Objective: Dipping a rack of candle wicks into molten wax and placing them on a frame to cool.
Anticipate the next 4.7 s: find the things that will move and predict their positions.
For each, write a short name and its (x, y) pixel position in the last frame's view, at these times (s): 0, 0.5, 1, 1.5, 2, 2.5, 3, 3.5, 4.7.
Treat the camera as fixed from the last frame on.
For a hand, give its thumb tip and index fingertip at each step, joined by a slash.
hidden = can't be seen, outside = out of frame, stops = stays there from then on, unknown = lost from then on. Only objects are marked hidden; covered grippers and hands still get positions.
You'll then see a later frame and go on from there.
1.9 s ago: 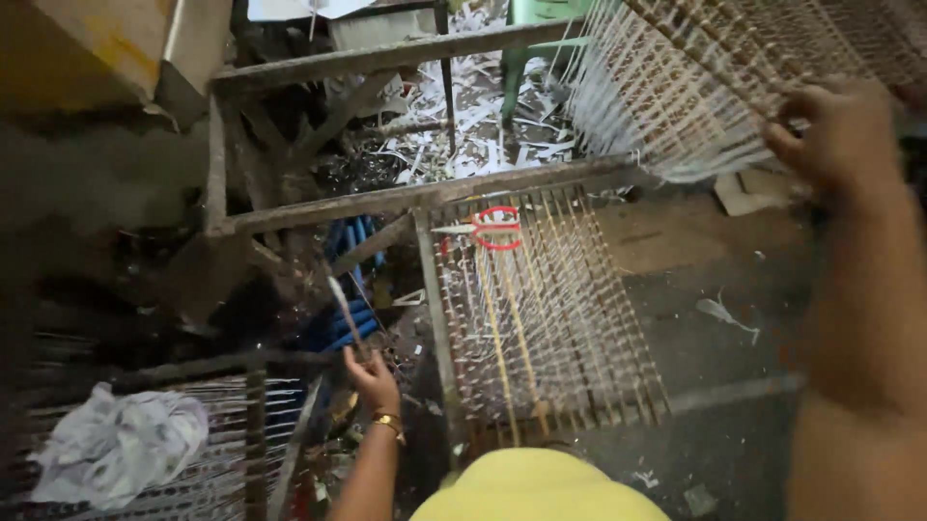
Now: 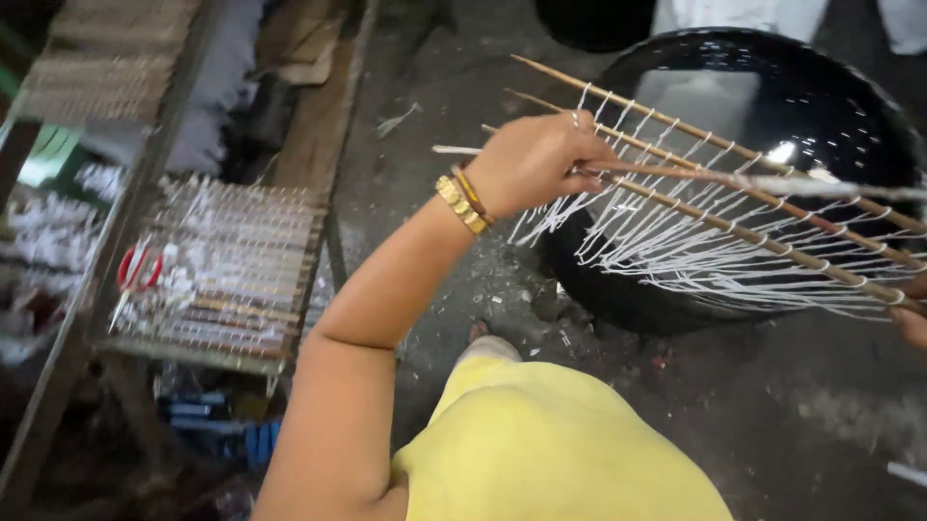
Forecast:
bunch of wooden rods with white wicks: hidden (818, 179) (871, 183) (882, 92) (765, 117) (696, 186) (759, 130) (741, 134) (726, 150)
thin wax-coated stick: (695, 175) (826, 122) (855, 60) (727, 58) (485, 207) (481, 303) (490, 299) (483, 295) (475, 295)
left hand: (599, 186)/(604, 166) (719, 111)/(729, 87) (728, 46)/(740, 33) (666, 72)/(670, 51) (478, 250)/(467, 270) (484, 338)/(470, 345) (484, 333)/(478, 350) (484, 325)/(479, 327) (470, 326)/(466, 322)

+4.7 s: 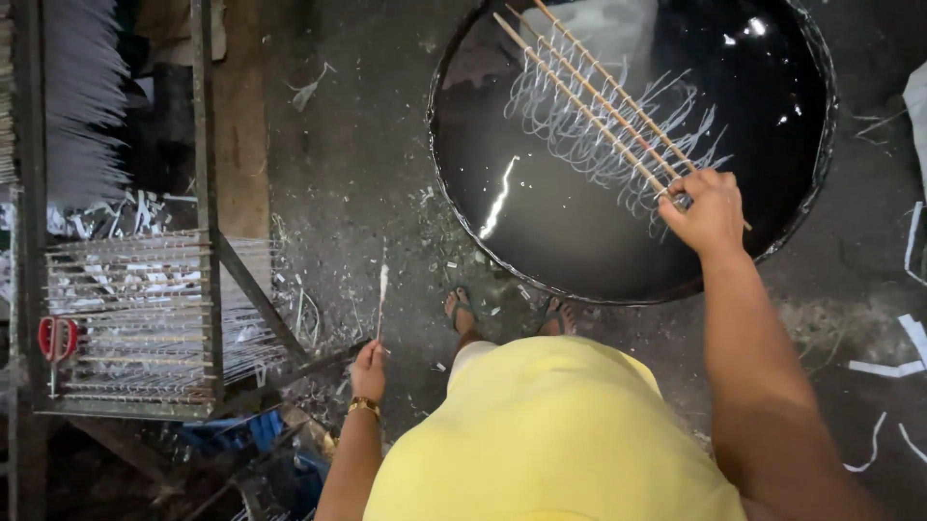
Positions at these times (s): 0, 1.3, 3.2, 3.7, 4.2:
bunch of wooden rods with white wicks: (608, 113) outside outside outside outside
thin wax-coated stick: (381, 307) (603, 140) (629, 194) (588, 221) (490, 157)
left hand: (379, 342)/(378, 335) (542, 189)/(557, 155) (571, 215)/(591, 197) (542, 233)/(547, 237) (445, 197)/(460, 177)
right hand: (660, 201)/(674, 193) outside outside unknown

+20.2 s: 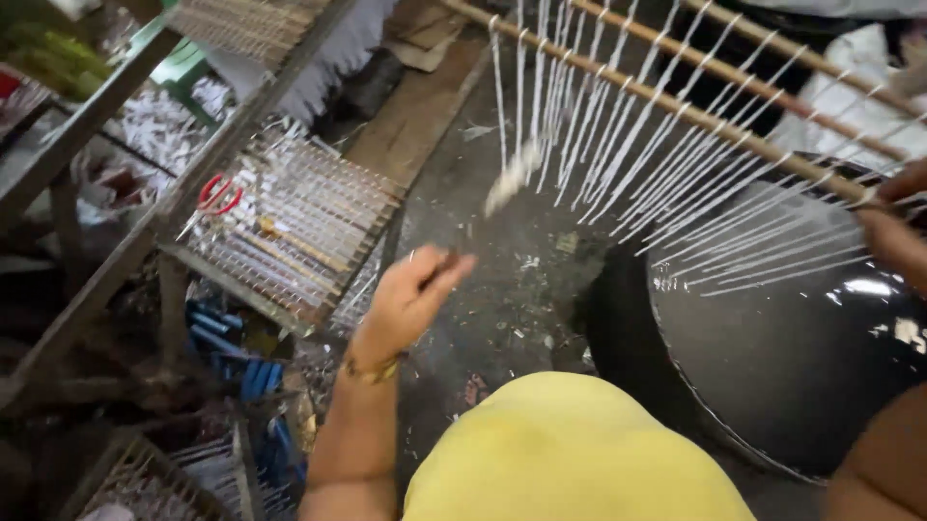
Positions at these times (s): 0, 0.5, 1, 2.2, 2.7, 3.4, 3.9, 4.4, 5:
bunch of wooden rods with white wicks: (695, 101) (438, 179) (356, 174) hidden hidden (328, 34) (334, 108) (332, 124) (335, 128)
thin wax-coated stick: (485, 213) (447, 131) (377, 121) (267, 126) (287, 112) (245, 214) (240, 259) (237, 273) (226, 287)
left hand: (460, 273)/(466, 268) (414, 203)/(420, 164) (356, 199)/(350, 160) (269, 161)/(269, 149) (292, 138)/(288, 125) (257, 231)/(254, 220) (260, 287)/(242, 275) (261, 301)/(234, 291) (258, 315)/(234, 305)
right hand: (843, 194)/(846, 217) (561, 242)/(565, 229) (490, 210)/(491, 196) unknown

